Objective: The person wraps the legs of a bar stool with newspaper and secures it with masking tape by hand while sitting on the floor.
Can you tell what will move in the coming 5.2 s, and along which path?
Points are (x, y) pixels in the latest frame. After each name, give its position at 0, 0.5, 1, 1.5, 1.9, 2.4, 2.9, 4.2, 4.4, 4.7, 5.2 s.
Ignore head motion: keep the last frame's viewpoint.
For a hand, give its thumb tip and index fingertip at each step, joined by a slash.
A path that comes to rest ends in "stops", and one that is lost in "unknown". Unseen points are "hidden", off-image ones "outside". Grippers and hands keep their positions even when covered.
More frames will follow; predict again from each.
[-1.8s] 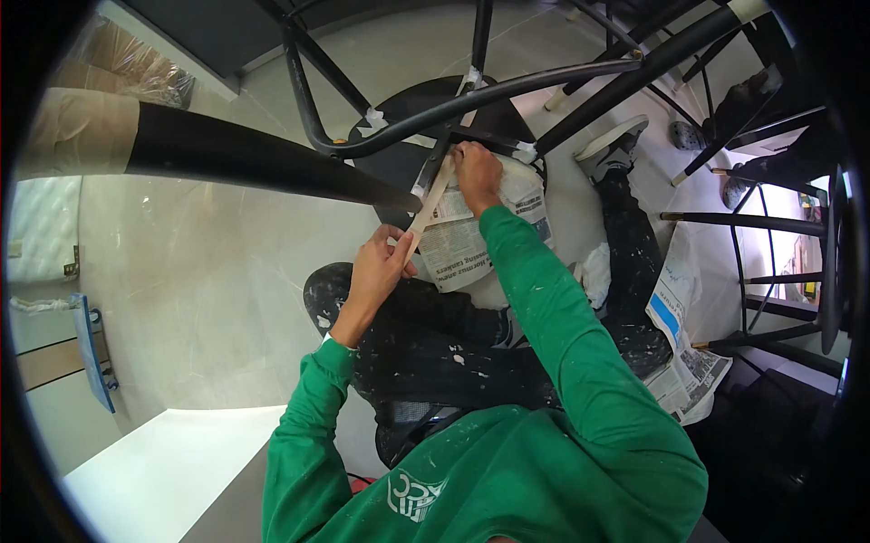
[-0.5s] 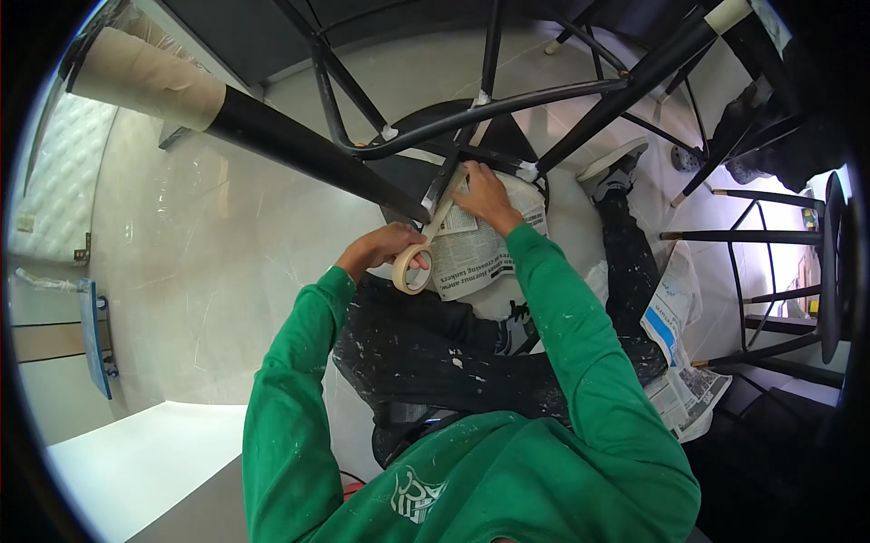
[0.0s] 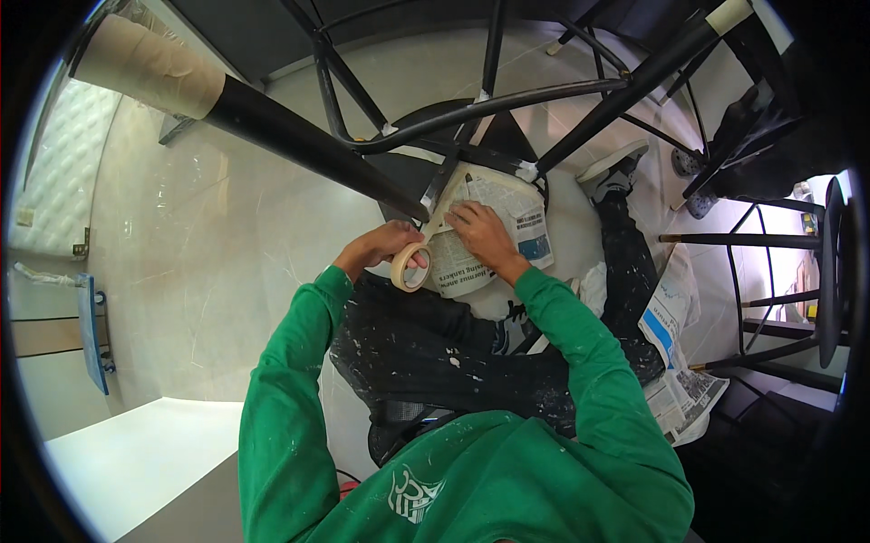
right hand: (460, 231)/(450, 214) (462, 230)/(454, 219) (462, 231)/(450, 220) (463, 231)/(451, 220) (463, 231)/(451, 219) (460, 231)/(450, 219) (463, 231)/(453, 222) (461, 235)/(451, 221) (455, 233)/(450, 211) (454, 223)/(450, 194) (462, 193)/(462, 169)

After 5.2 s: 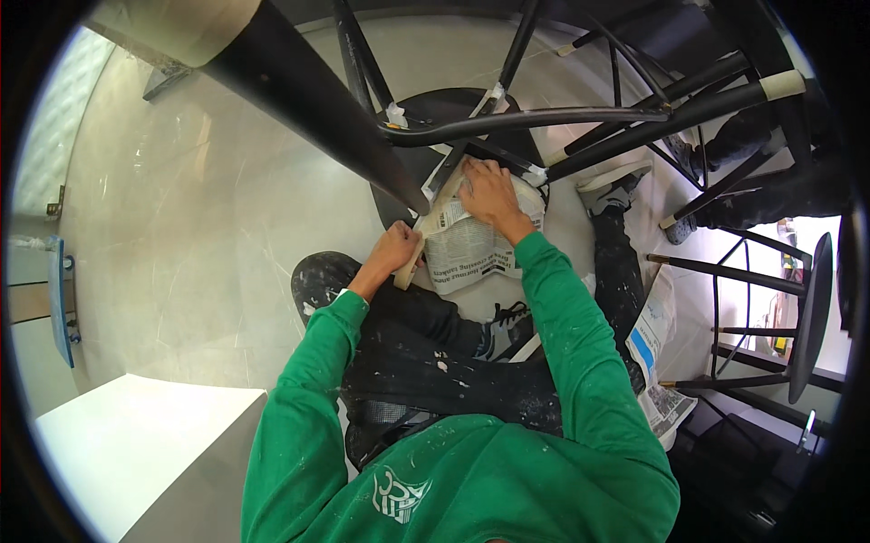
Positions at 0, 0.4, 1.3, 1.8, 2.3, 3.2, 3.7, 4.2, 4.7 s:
roll of masking tape: (408, 262) (414, 263) (406, 260) (399, 259) (401, 261) (404, 257) (407, 294) (487, 327) (488, 309)
left hand: (421, 229)/(410, 238) (425, 229)/(417, 237) (425, 227)/(411, 238) (420, 224)/(401, 232) (424, 228)/(400, 234) (425, 229)/(396, 240) (406, 245)/(388, 235) (441, 286)/(422, 246) (496, 312)/(484, 284)
right hand: (464, 187)/(467, 162) (460, 201)/(470, 169) (426, 238)/(425, 244) (417, 229)/(417, 237) (422, 233)/(422, 237) (421, 233)/(416, 230) (424, 272)/(416, 270) (504, 296)/(500, 295) (499, 289)/(501, 286)

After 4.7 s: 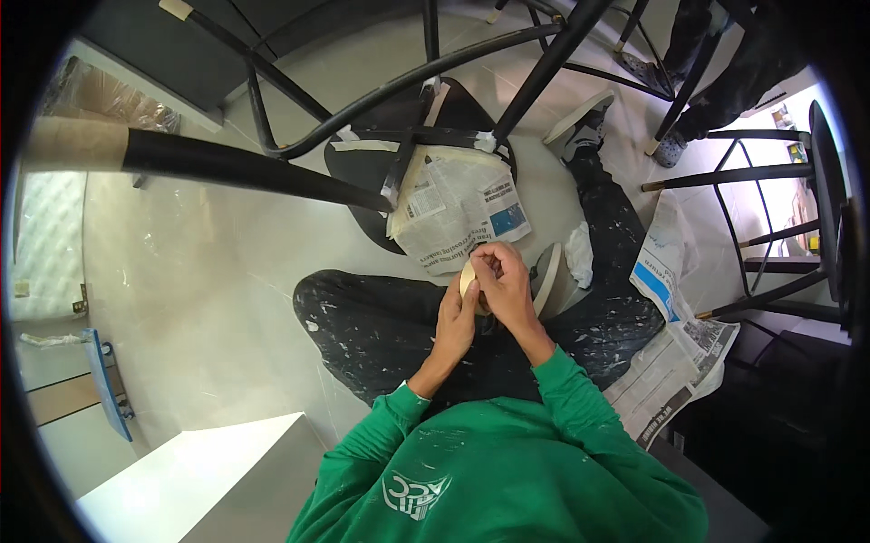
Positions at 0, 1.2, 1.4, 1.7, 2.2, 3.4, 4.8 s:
roll of masking tape: (472, 282) (463, 248) (461, 234) (454, 229) (464, 220) (445, 215) (445, 225)
left hand: (479, 284)/(465, 260) (450, 223)/(453, 220) (433, 199)/(434, 200) (437, 182)/(436, 188) (423, 149)/(422, 146) (419, 157)/(416, 154) (440, 182)/(429, 156)
right hand: (476, 260)/(478, 257) (469, 273)/(477, 260) (465, 259)/(471, 247) (461, 249)/(466, 236) (451, 228)/(460, 200) (438, 223)/(445, 202) (440, 229)/(443, 220)

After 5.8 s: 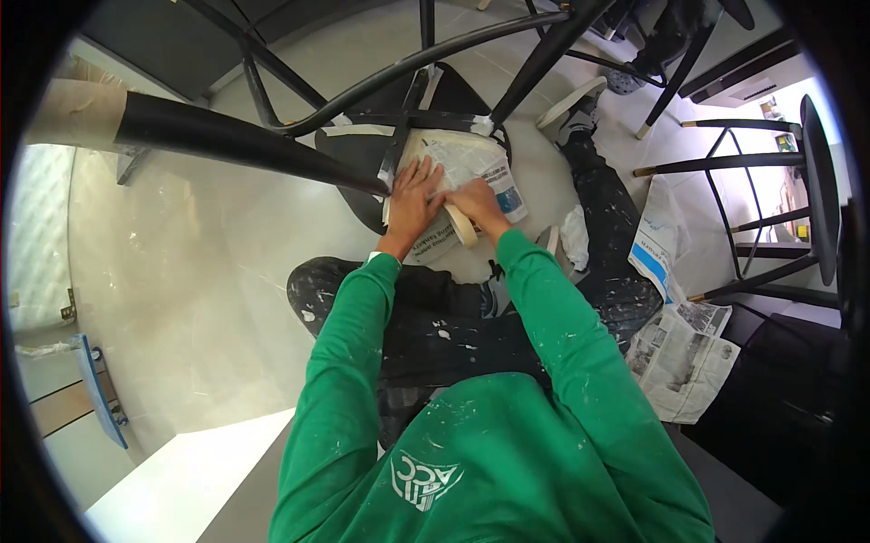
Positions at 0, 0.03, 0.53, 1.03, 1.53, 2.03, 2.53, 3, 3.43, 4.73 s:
roll of masking tape: (461, 224) (465, 225) (449, 238) (454, 246) (551, 244) (542, 173) (518, 157) (512, 159) (511, 164) (509, 180)
left hand: (442, 195)/(438, 166) (445, 194)/(441, 165) (441, 194)/(437, 165) (448, 202)/(435, 165) (505, 242)/(508, 236) (457, 162)/(451, 168) (428, 132)/(424, 134) (426, 141)/(421, 142) (428, 144)/(425, 144) (470, 177)/(430, 142)
right hand: (442, 199)/(457, 199) (445, 199)/(461, 198) (440, 202)/(449, 202) (458, 245)/(467, 244) (508, 239)/(510, 233) (480, 200)/(486, 167) (480, 181)/(472, 163) (480, 187)/(472, 173) (483, 191)/(475, 178) (472, 180)/(479, 184)

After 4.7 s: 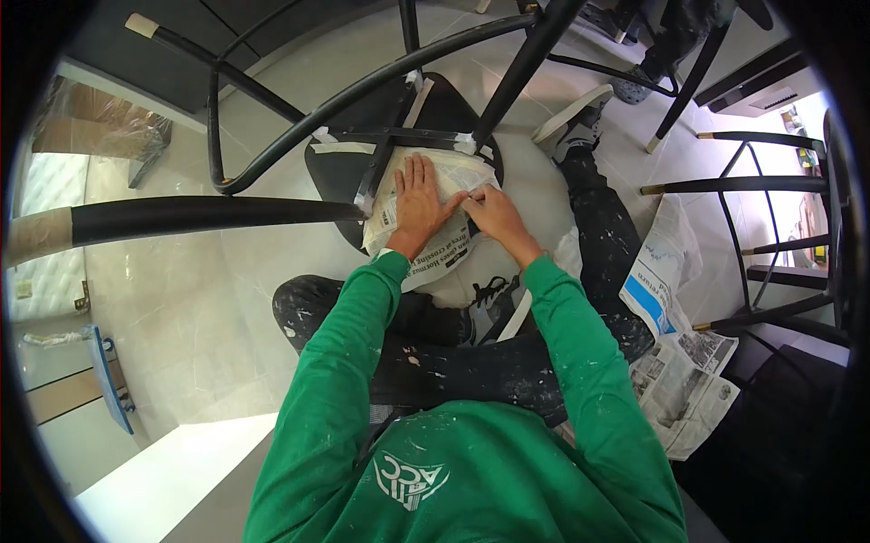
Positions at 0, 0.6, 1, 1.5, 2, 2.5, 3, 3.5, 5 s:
roll of masking tape: (477, 213) (488, 222) (473, 218) (500, 215) (528, 212) stops
black bar stool with taped feet: (391, 137) (391, 137) (391, 137) (391, 137) (383, 141) (364, 135) (364, 133) (331, 141) (357, 143)
left hand: (460, 195)/(419, 157) (465, 197)/(424, 156) (466, 194)/(423, 156) (465, 202)/(430, 160) (333, 197)/(299, 194) (283, 164)/(267, 161) (265, 109)/(253, 112) (285, 200)/(266, 177) (311, 213)/(293, 206)
right hand: (461, 199)/(469, 202) (466, 198)/(482, 197) (465, 205)/(472, 204) (503, 216)/(508, 202) (505, 125)/(534, 93) (463, 101)/(482, 81) (371, 177)/(388, 144) (298, 203)/(303, 169) (626, 283)/(640, 262)

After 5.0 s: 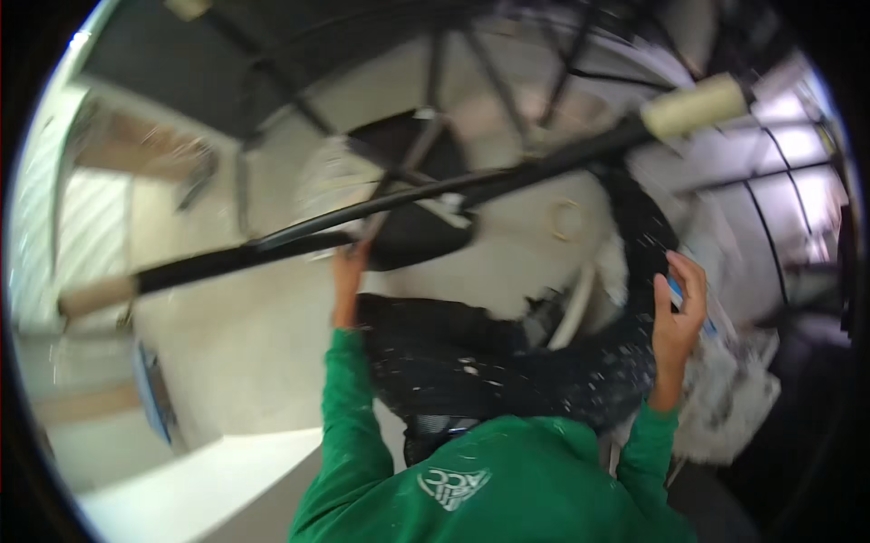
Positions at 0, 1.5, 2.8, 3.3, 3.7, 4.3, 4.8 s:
newspaper sheet with blue banner: (700, 292) (700, 292) (720, 249) (753, 274) (735, 297) stops
black-and-white newspaper sheet: (727, 400) (708, 399) (718, 412) (716, 393) (733, 429) (637, 508) (485, 341)
left hand: (364, 245)/(345, 239) (474, 249)/(473, 229) (718, 315)/(721, 299) (733, 266)/(726, 253) (726, 277)/(718, 227) (652, 355)/(666, 323) (432, 288)/(426, 286)
right hand: (660, 277)/(670, 256) (733, 422)/(726, 453) (737, 395)/(742, 390) (693, 401)/(698, 400) (775, 422)/(777, 420) (722, 416)/(726, 392) (571, 248)/(573, 245)

